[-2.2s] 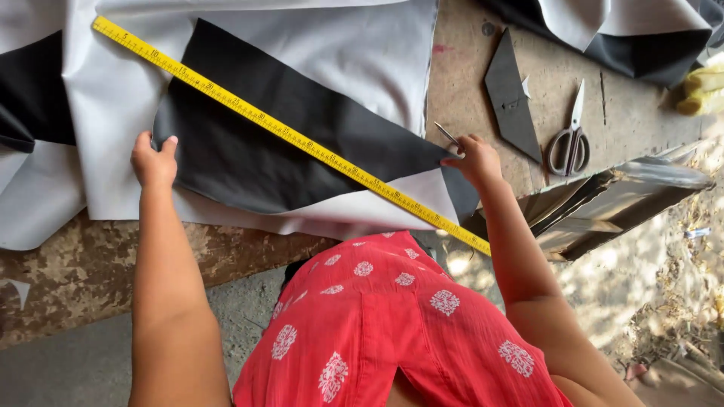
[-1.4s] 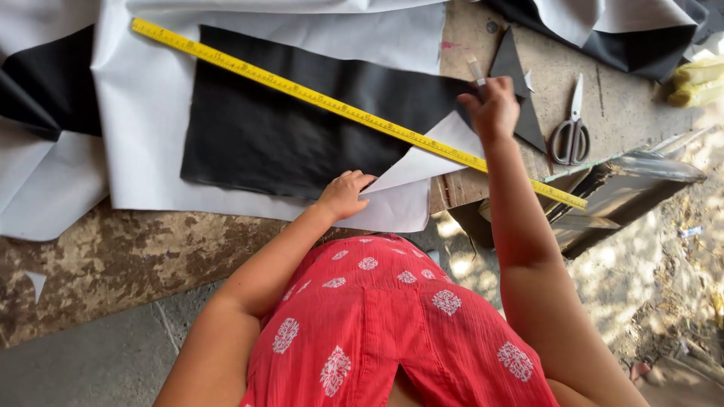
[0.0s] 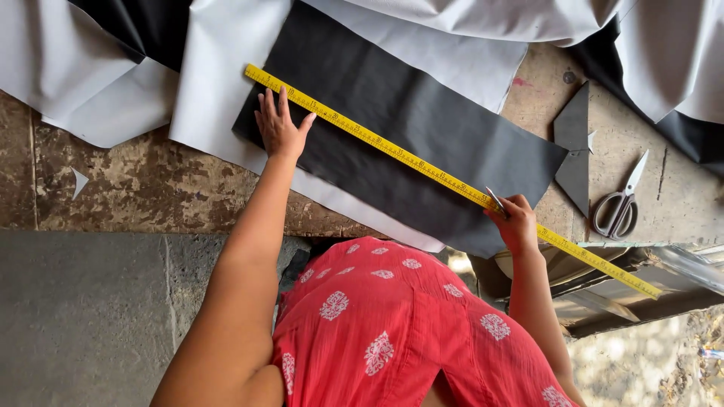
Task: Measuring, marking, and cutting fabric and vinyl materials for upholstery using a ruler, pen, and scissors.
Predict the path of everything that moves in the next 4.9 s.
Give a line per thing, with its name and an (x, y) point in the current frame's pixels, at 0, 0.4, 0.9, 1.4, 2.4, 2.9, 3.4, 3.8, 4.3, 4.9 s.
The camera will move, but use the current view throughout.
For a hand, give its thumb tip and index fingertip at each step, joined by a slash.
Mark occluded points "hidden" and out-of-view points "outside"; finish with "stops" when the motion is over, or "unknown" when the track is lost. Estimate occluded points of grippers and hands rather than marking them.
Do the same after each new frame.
black vinyl panel: (396, 136) (387, 123) (387, 123) (387, 123) (387, 123) (387, 123) (387, 123) (387, 123) (389, 135) (350, 95)
long yellow ruler: (452, 183) (456, 175) (450, 165) (443, 159) (398, 138) (377, 138) (377, 138) (424, 149) (490, 169) (695, 145)
black and silver pen: (498, 202) (502, 201) (561, 237) (565, 231) (333, 36) (301, 58) (368, 102) (556, 220) (542, 235) (698, 152)
left hand: (314, 114)/(282, 86) (320, 106)/(288, 84) (314, 106)/(284, 85) (318, 104)/(285, 84) (326, 111)/(291, 87) (324, 110)/(290, 83) (324, 103)/(287, 84) (327, 98)/(293, 79) (257, 92)/(252, 90) (456, 192)/(467, 164)
right hand: (488, 211)/(493, 196) (489, 208)/(496, 192) (540, 239)/(557, 234) (546, 236)/(560, 228) (317, 36)/(312, 35) (280, 53)/(274, 61) (353, 100)/(365, 109) (532, 204)/(523, 204) (526, 211)/(537, 207) (684, 146)/(695, 138)

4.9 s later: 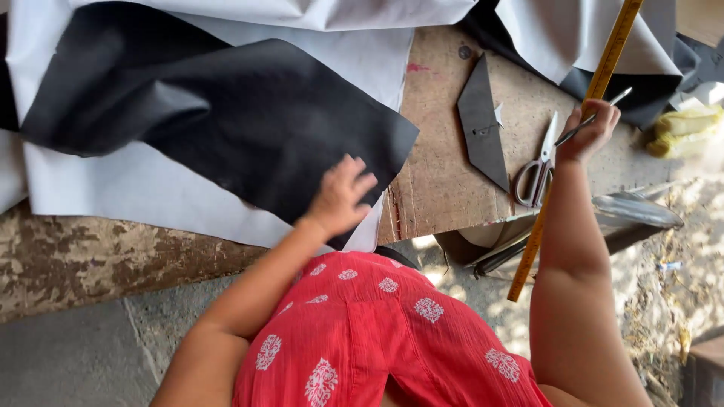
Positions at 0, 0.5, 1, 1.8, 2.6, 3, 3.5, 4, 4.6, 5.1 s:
black vinyl panel: (238, 119) (250, 130) (246, 190) (262, 187) stops
long yellow ruler: (586, 113) (548, 120) stops
black and silver pen: (592, 118) (496, 140) (455, 188) (271, 175) (224, 127) (250, 140) (247, 138) (248, 142) (248, 138) (243, 134)
dark trapezoid template: (481, 127) (481, 120) (436, 154) (244, 178) (199, 124) (203, 126) (198, 126) (203, 128) (203, 124) (204, 122)
left hand: (365, 204)/(369, 175) (358, 203)/(363, 190) (319, 313)/(328, 313) (261, 291)/(264, 278) (146, 124)/(133, 115) (150, 132)/(134, 125) (143, 130)/(128, 125) (146, 132)/(132, 127) (144, 126)/(133, 122) (184, 126)/(200, 115)
right hand: (580, 113)/(586, 105) (461, 144)/(501, 131) (425, 184)/(455, 176) (271, 201)/(255, 176) (225, 152)/(208, 120) (225, 148)/(238, 124) (223, 146)/(235, 126) (224, 147)/(235, 129) (221, 143)/(234, 127) (220, 141)/(232, 124)

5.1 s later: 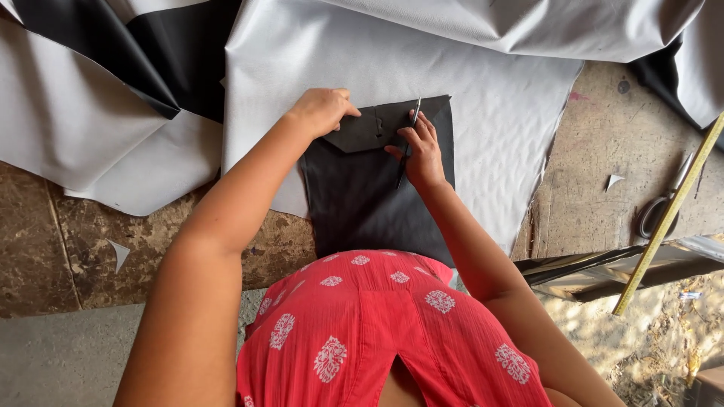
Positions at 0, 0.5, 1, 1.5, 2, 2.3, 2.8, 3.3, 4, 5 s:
black and silver pen: (409, 142) (408, 144) (408, 145) (397, 168) (331, 145) (384, 159) (399, 151) (477, 109) (470, 105) (472, 169)
dark trapezoid template: (371, 127) (370, 128) (370, 128) (376, 120) (375, 120) (375, 120) (375, 120) (375, 120) (375, 120) (377, 184)
left hand: (335, 125)/(352, 116) (319, 124)/(329, 98) (320, 126)/(332, 110) (330, 119)/(348, 109) (342, 109)/(350, 105) (322, 102)/(362, 103) (328, 110)/(371, 110) (326, 113)/(367, 112) (328, 112)/(368, 111) (328, 207)/(340, 169)
right hand: (384, 146)/(400, 132) (382, 148)/(399, 132) (383, 147)/(399, 132) (374, 146)/(371, 134) (317, 137)/(320, 140) (371, 158)/(368, 162) (388, 149)/(380, 149) (465, 106)/(455, 104) (460, 100)/(450, 99) (439, 175)/(460, 158)

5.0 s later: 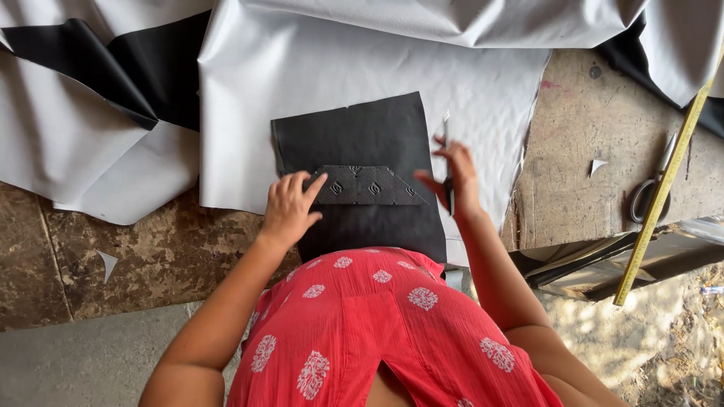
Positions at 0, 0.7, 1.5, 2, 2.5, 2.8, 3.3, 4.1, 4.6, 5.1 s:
black and silver pen: (448, 164) (428, 153) (429, 146) (429, 143) (429, 144) (428, 142) (440, 128) (453, 113) (292, 121) (398, 102)
dark trapezoid template: (360, 187) (354, 137) (353, 133) (353, 132) (353, 133) (352, 131) (352, 128) (352, 126) (352, 126) (352, 133)
left hand: (315, 213)/(323, 174) (292, 168)/(294, 158) (291, 165)/(295, 157) (291, 164)/(295, 156) (291, 166)/(295, 159) (307, 171)/(307, 155) (355, 168)/(353, 145) (359, 166)/(355, 143) (355, 163)/(351, 159) (335, 156)/(333, 132)
right hand: (417, 172)/(434, 154) (414, 145)/(414, 145) (414, 139)/(414, 138) (414, 137)/(414, 137) (414, 139)/(415, 138) (413, 139)/(414, 137) (424, 113)/(423, 105) (431, 115)/(431, 124) (280, 135)/(286, 142) (377, 100)/(381, 92)

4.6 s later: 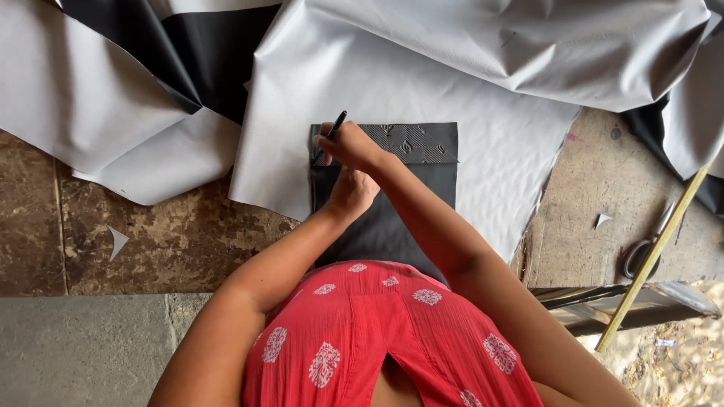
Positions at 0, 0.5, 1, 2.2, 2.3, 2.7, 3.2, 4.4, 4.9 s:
black and silver pen: (334, 129) (440, 130) (450, 223) (441, 200) (441, 199) (443, 198) (436, 234) (388, 226) (477, 208)
dark trapezoid template: (391, 144) (387, 150) (386, 208) (385, 186) (386, 185) stops
left hand: (380, 177)/(376, 173) (362, 168)/(366, 145) (336, 214)/(347, 204) (343, 191)/(339, 187) (346, 188)/(344, 185) (361, 205)/(371, 196) (368, 171)/(375, 175) (354, 177)/(378, 173) (353, 178)/(375, 174)
right hand: (319, 141)/(323, 148) (420, 124)/(426, 117) (423, 229)/(439, 211) (412, 205)/(432, 189) (412, 205)/(432, 189) (414, 204)/(433, 188) (416, 213)/(411, 205) (377, 221)/(368, 220) (468, 203)/(458, 197)

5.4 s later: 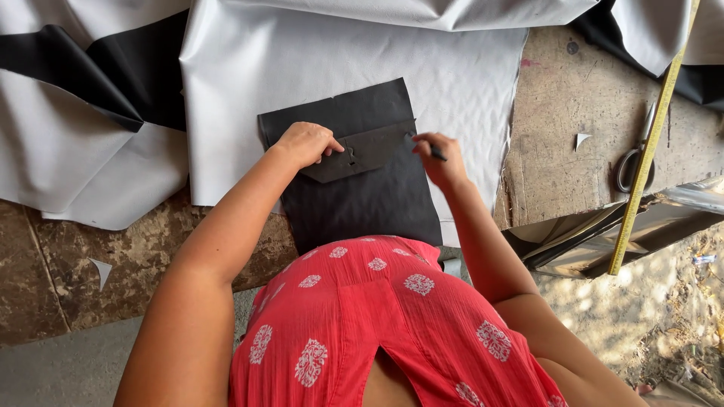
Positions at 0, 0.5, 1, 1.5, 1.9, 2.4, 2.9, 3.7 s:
black and silver pen: (429, 148) (416, 139) (429, 185) (425, 167) (422, 161) stops
dark trapezoid template: (351, 154) (345, 158) (352, 191) (350, 168) (348, 163) (347, 162) stops
left hand: (315, 161)/(335, 153) (321, 194)/(325, 161) (311, 212)/(296, 191) (300, 199)/(300, 192) (296, 196)/(297, 189) (295, 195)/(297, 187) (295, 195)/(297, 187) (290, 192)/(294, 184)
right hand: (421, 144)/(411, 142) (394, 169)/(404, 142) (406, 204)/(418, 188) (407, 174)/(414, 171) (404, 167)/(412, 165) (404, 165)/(411, 163) stops

